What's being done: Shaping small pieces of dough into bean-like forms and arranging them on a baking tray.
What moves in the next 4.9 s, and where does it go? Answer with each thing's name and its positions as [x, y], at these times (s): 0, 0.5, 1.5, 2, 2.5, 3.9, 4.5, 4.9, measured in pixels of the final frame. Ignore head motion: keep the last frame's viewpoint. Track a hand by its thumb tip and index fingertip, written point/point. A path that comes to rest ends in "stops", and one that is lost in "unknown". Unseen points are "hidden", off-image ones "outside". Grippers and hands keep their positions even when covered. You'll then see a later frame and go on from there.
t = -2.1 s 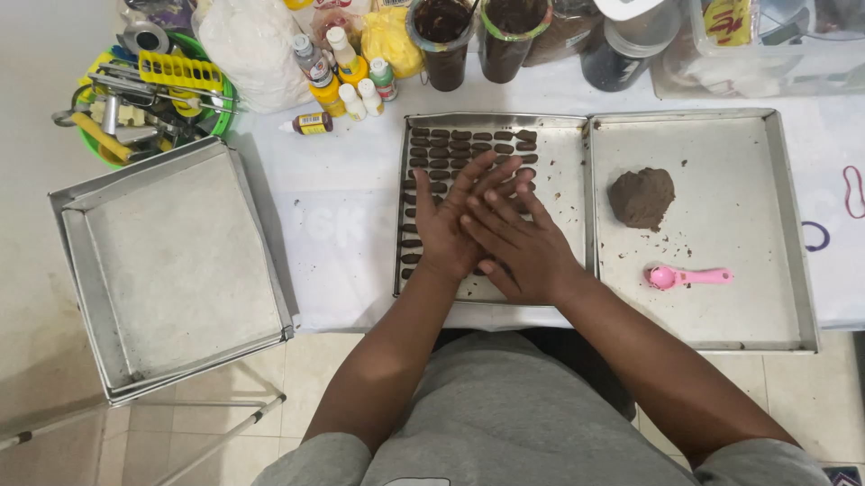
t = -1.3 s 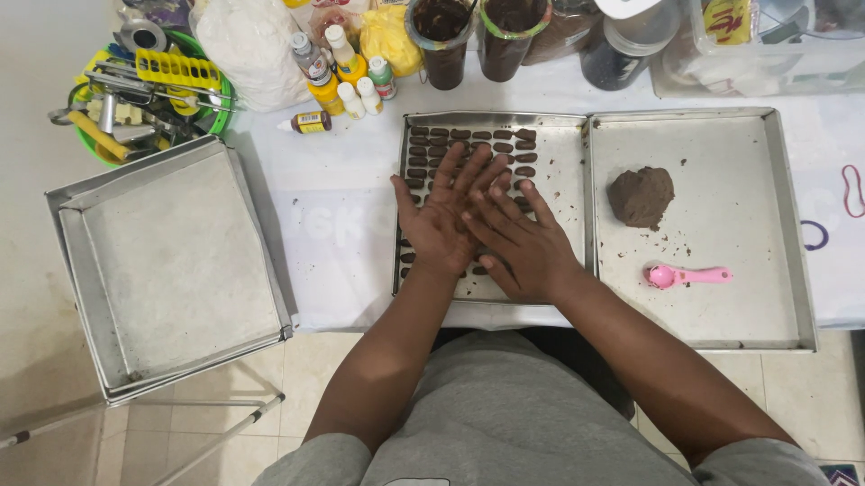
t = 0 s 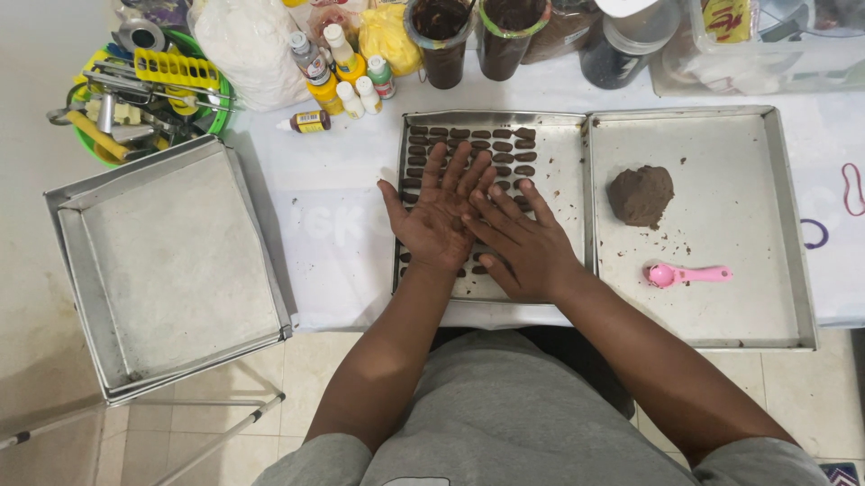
left hand: [379, 188]/[441, 144] [381, 187]/[443, 143] [393, 176]/[460, 142] [379, 183]/[441, 140] [381, 184]/[448, 139] [387, 177]/[461, 135] stops
right hand: [478, 254]/[464, 215] [478, 254]/[464, 216] [472, 291]/[446, 261] [484, 280]/[460, 253] [475, 250]/[463, 209] [475, 243]/[467, 198] [482, 236]/[475, 194] [482, 235]/[475, 194]

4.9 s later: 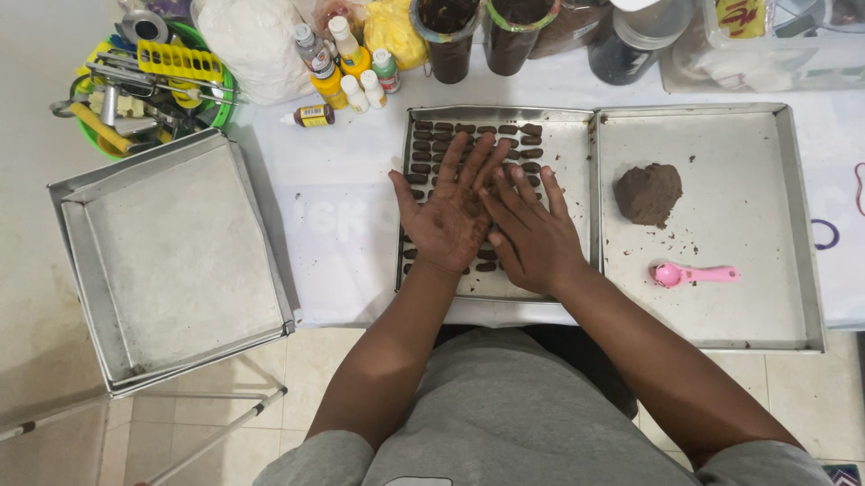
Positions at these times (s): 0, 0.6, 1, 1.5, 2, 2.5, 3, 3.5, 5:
small brown dough piece: [476, 211] [499, 213] [565, 185] [447, 235] [449, 226] [451, 236] [522, 222] [533, 249] [535, 251]
left hand: [391, 178]/[463, 134] [413, 177]/[502, 142] [400, 179]/[487, 138] [393, 177]/[469, 138] [390, 175]/[463, 135] [389, 179]/[466, 136] [388, 181]/[463, 136] [386, 182]/[465, 137] [393, 180]/[470, 142]
right hand: [487, 233]/[481, 190] [497, 222]/[501, 207] [563, 194]/[571, 178] [445, 245]/[444, 222] [446, 261]/[437, 214] [449, 248]/[449, 221] [516, 229]/[524, 211] [536, 258]/[533, 242] [624, 225]/[672, 211]

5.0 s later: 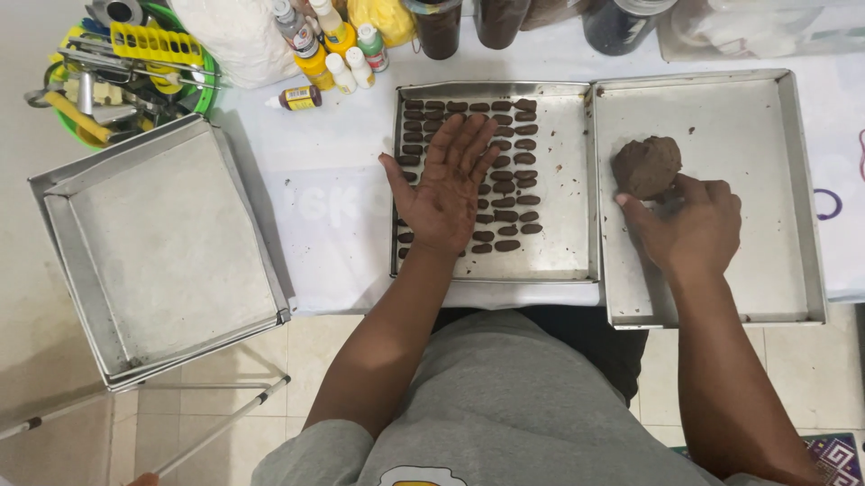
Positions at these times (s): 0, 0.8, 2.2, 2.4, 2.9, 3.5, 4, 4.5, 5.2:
small brown dough piece: hidden [672, 203] [463, 194] [473, 190] [480, 186] stops
left hand: [381, 159]/[459, 117] [378, 159]/[456, 116] [408, 142]/[479, 119] [421, 137]/[496, 121] [444, 134]/[524, 131] stops
right hand: [621, 201]/[671, 185] [656, 202]/[667, 198] [465, 211]/[448, 180] [473, 197]/[460, 171] [484, 186]/[477, 168] stops

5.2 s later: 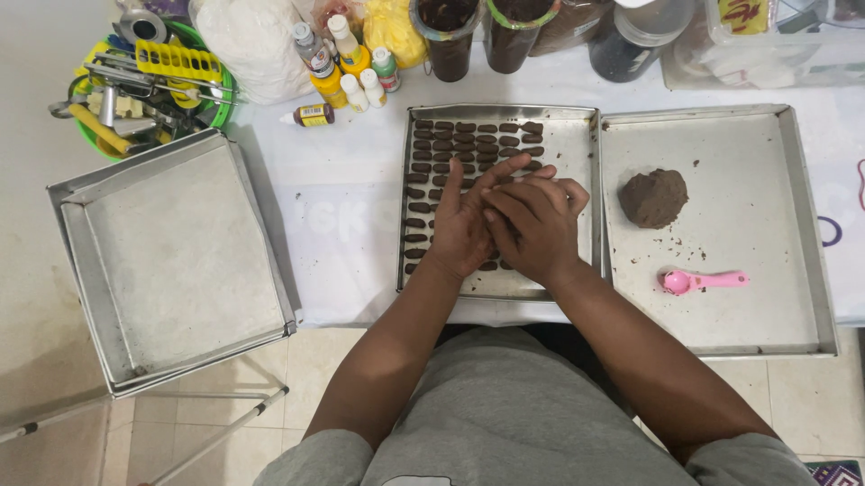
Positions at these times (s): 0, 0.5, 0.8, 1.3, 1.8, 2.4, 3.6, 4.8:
small brown dough piece: [487, 207] [487, 207] [486, 207] [483, 207] [469, 220] [472, 226] [475, 222] [458, 230]
left hand: [452, 158]/[530, 150] [445, 159]/[524, 151] [443, 159]/[519, 148] [409, 167]/[487, 134] [406, 165]/[475, 137] [419, 163]/[492, 142] [398, 168]/[479, 127] [391, 168]/[467, 125]
right hand: [486, 207]/[486, 193] [489, 210]/[484, 193] [493, 209]/[484, 193] [489, 212]/[481, 194] [477, 233]/[469, 217] [472, 253]/[451, 222] [474, 243]/[464, 205] [456, 281]/[434, 239]

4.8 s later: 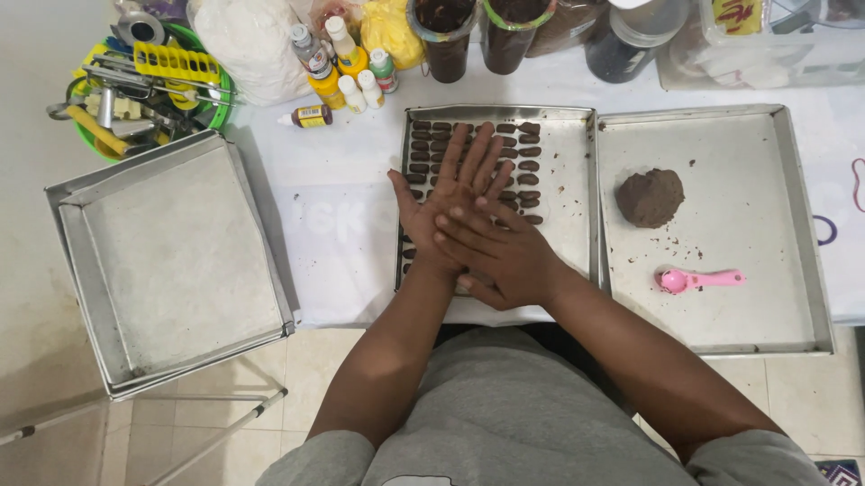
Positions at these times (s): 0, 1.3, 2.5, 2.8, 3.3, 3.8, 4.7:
small brown dough piece: [457, 229] [478, 215] [468, 219] [466, 219] [467, 219] [460, 212] [499, 215]
left hand: [389, 168]/[465, 125] [386, 171]/[461, 125] [382, 174]/[457, 123] [385, 172]/[458, 122] [384, 173]/[458, 123] [386, 173]/[459, 126] [420, 174]/[494, 134]
right hand: [455, 280]/[433, 239] [475, 229]/[471, 178] [470, 244]/[456, 195] [467, 248]/[451, 200] [468, 246]/[453, 198] [474, 234]/[462, 188] [494, 218]/[497, 202]

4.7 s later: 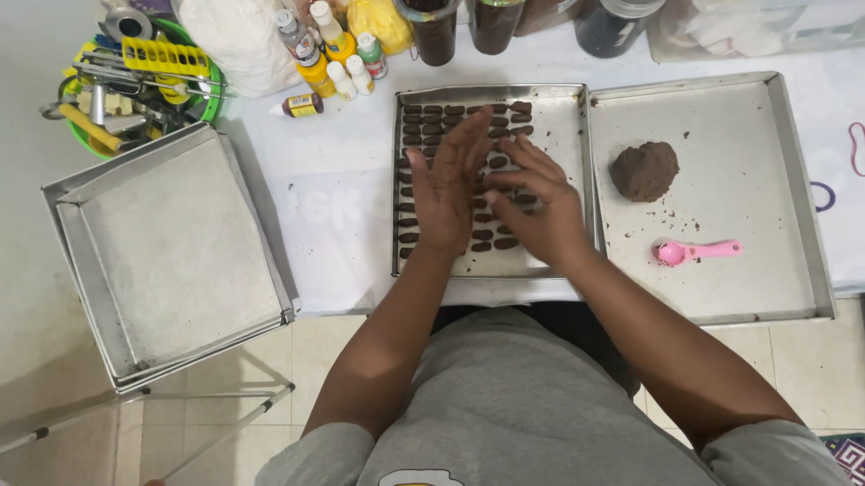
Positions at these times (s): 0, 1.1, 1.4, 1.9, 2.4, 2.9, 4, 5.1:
small brown dough piece: [488, 189] [539, 106] stops
small brown dough piece: hidden hidden hidden hidden hidden [682, 151] [683, 129] [456, 191]
left hand: [407, 152]/[480, 109] [391, 170]/[425, 148] [390, 169]/[426, 147] [392, 168]/[429, 148] [399, 167]/[436, 147] [398, 169]/[434, 149] [438, 152]/[458, 148] [363, 161]/[422, 114]
right hand: [485, 196]/[487, 179] [546, 108]/[547, 101] [543, 110]/[543, 98] [610, 89]/[610, 78] [673, 146]/[657, 137] [682, 164]/[659, 144] [679, 119]/[683, 122] [463, 211]/[448, 178]

